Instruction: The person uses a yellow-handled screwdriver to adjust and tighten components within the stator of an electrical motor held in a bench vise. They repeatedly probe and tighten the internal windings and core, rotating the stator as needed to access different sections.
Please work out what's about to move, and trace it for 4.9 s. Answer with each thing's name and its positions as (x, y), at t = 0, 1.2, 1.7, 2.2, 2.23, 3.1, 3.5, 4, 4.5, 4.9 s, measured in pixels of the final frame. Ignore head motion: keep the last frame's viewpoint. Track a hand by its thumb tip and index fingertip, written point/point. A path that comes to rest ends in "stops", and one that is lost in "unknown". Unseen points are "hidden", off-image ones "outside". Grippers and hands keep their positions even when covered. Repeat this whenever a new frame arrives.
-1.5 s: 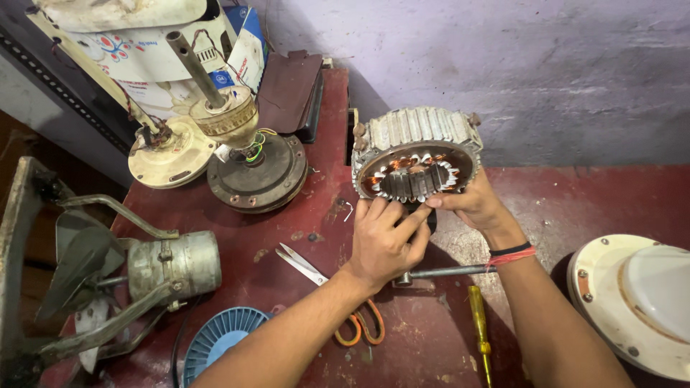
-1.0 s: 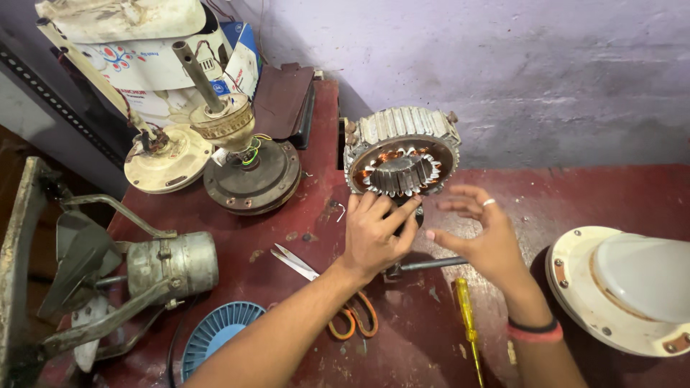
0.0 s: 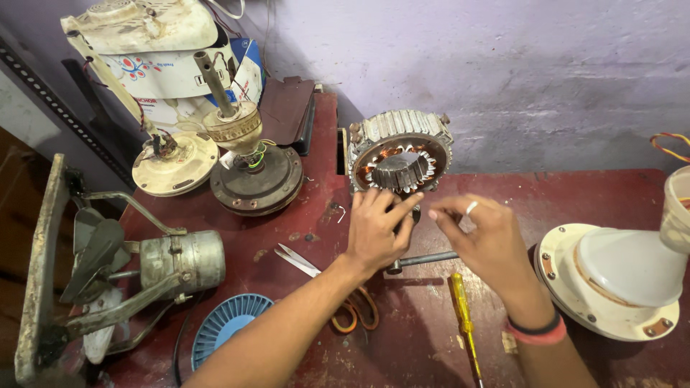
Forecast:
thin copper winding wire: (433, 212) (419, 199) (411, 187) (421, 211) (420, 209) (405, 182) (418, 185) hidden hidden hidden
left hand: (410, 215)/(420, 195) (402, 197)/(393, 179) (398, 196)/(398, 181) (399, 197)/(396, 176) (399, 198)/(396, 177) (409, 213)/(398, 208) (416, 211)/(401, 224) stops
right hand: (433, 215)/(436, 204) (426, 201)/(430, 197) (416, 187)/(420, 186) (426, 217)/(430, 213) (426, 214)/(429, 211) (409, 179)/(414, 183) (425, 182)/(424, 181) (425, 115)/(418, 127) (412, 113)/(413, 124) (421, 121)/(421, 131)

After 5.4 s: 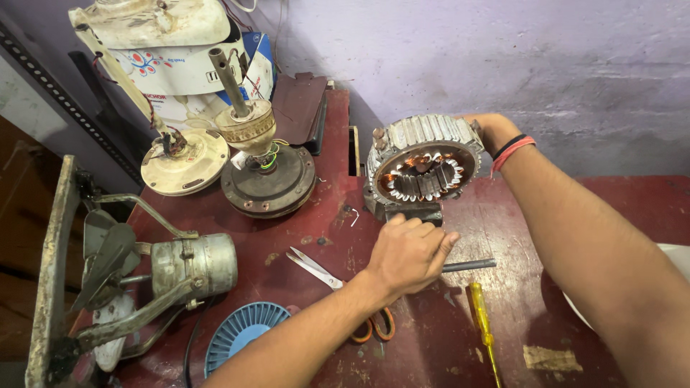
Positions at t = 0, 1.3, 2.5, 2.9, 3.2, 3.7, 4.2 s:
left hand: (456, 236)/(434, 250) (459, 246)/(440, 257) (468, 260)/(443, 269) (471, 267)/(446, 274) (473, 277)/(446, 281) (481, 344)/(448, 333) (444, 230)/(439, 225)
right hand: (449, 133)/(447, 141) (493, 157)/(475, 156) (439, 201)/(440, 157) (435, 202)/(436, 158) (432, 204)/(435, 160) (434, 204)/(435, 161) (458, 212)/(474, 175)

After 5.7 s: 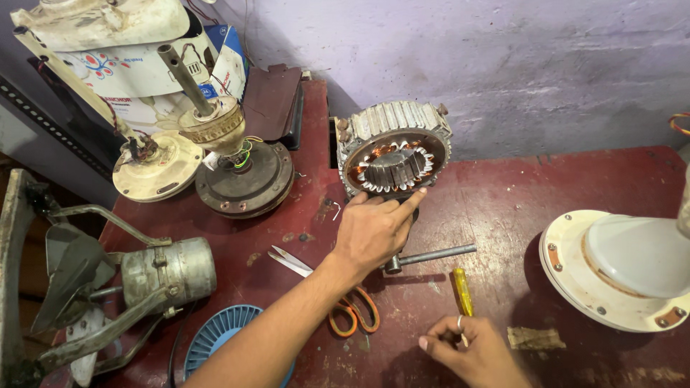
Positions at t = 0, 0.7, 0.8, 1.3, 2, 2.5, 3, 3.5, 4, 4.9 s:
thin copper winding wire: (423, 338) (425, 239) (418, 233) (434, 245) (421, 174) (407, 173) (409, 189) (421, 218) (411, 194) (408, 180)
left hand: (410, 214)/(424, 191) (412, 215)/(427, 190) (413, 217)/(429, 190) (414, 216)/(426, 195) (389, 207)/(395, 183) (385, 210)/(398, 177) (388, 208)/(395, 176) (405, 201)/(391, 173) (402, 198)/(394, 175) (420, 230)/(398, 226)
right hand: (422, 342)/(428, 348) (429, 242)/(441, 229) (421, 238)/(434, 227) (439, 251)/(438, 236) (424, 174)/(425, 163) (410, 172)/(415, 164) (413, 193)/(419, 176) (426, 223)/(432, 213) (414, 196)/(421, 188) (412, 181)/(421, 178)

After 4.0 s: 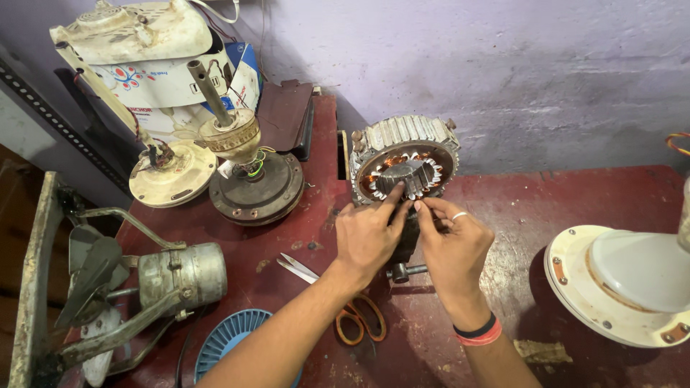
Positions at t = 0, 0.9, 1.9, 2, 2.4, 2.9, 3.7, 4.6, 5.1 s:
left hand: (409, 206)/(401, 183) (426, 237)/(405, 232) (420, 220)/(409, 230) (421, 220)/(408, 231) (421, 222)/(408, 232) (430, 224)/(419, 225) (436, 231)/(429, 225) (435, 236)/(427, 235) (435, 235)/(425, 239)
right hand: (420, 203)/(427, 196) (418, 189)/(426, 187) (435, 130)/(424, 133) (428, 130)/(420, 135) (429, 139)/(425, 142) (428, 148)/(425, 147) (425, 148)/(420, 152) (442, 173)/(422, 141) (416, 198)/(416, 160)

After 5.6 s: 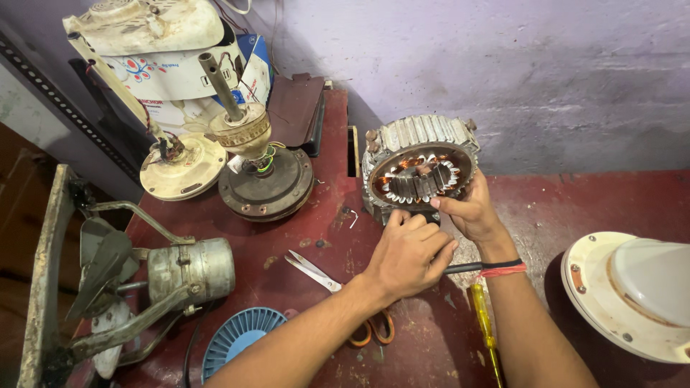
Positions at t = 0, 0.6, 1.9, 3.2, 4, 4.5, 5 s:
thin copper winding wire: hidden hidden (489, 386) (513, 255) (471, 333) (468, 346) (485, 308)
left hand: (455, 246)/(441, 251) (455, 256)/(445, 257) outside/(483, 375) (431, 332)/(416, 353) (440, 250)/(454, 223) (439, 248)/(458, 219) (442, 243)/(441, 232)
right hand: (433, 202)/(436, 158) (432, 205)/(433, 162) (431, 209)/(429, 162) (521, 258)/(518, 253) (470, 337)/(474, 336) (473, 353)/(476, 350) (484, 312)/(492, 317)

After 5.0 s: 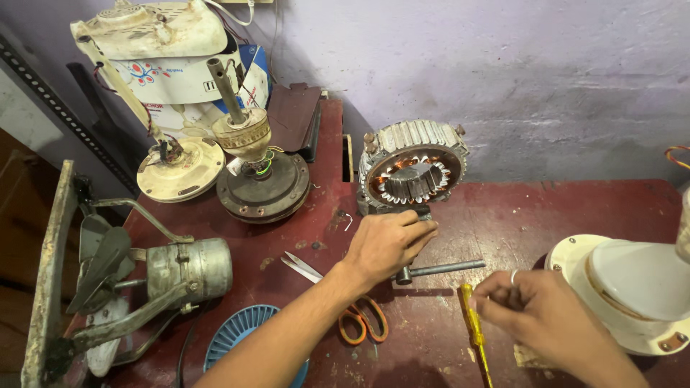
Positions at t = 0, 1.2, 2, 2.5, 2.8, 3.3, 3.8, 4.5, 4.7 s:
thin copper winding wire: (474, 299) (425, 191) (435, 210) (422, 198) (424, 196) hidden hidden hidden hidden
left hand: (434, 237)/(433, 227) (410, 210)/(412, 185) (419, 210)/(408, 180) (429, 235)/(413, 231) (441, 252)/(422, 233) (434, 235)/(417, 240) (439, 234)/(423, 239) (437, 235)/(423, 241) (440, 239)/(424, 245)
right hand: (474, 303)/(481, 308) (428, 191)/(437, 195) (440, 211)/(442, 210) (426, 197)/(432, 200) (426, 196)/(432, 203) (444, 200)/(447, 205) (433, 114)/(431, 128) (437, 142)/(433, 146) (439, 144)/(433, 147)

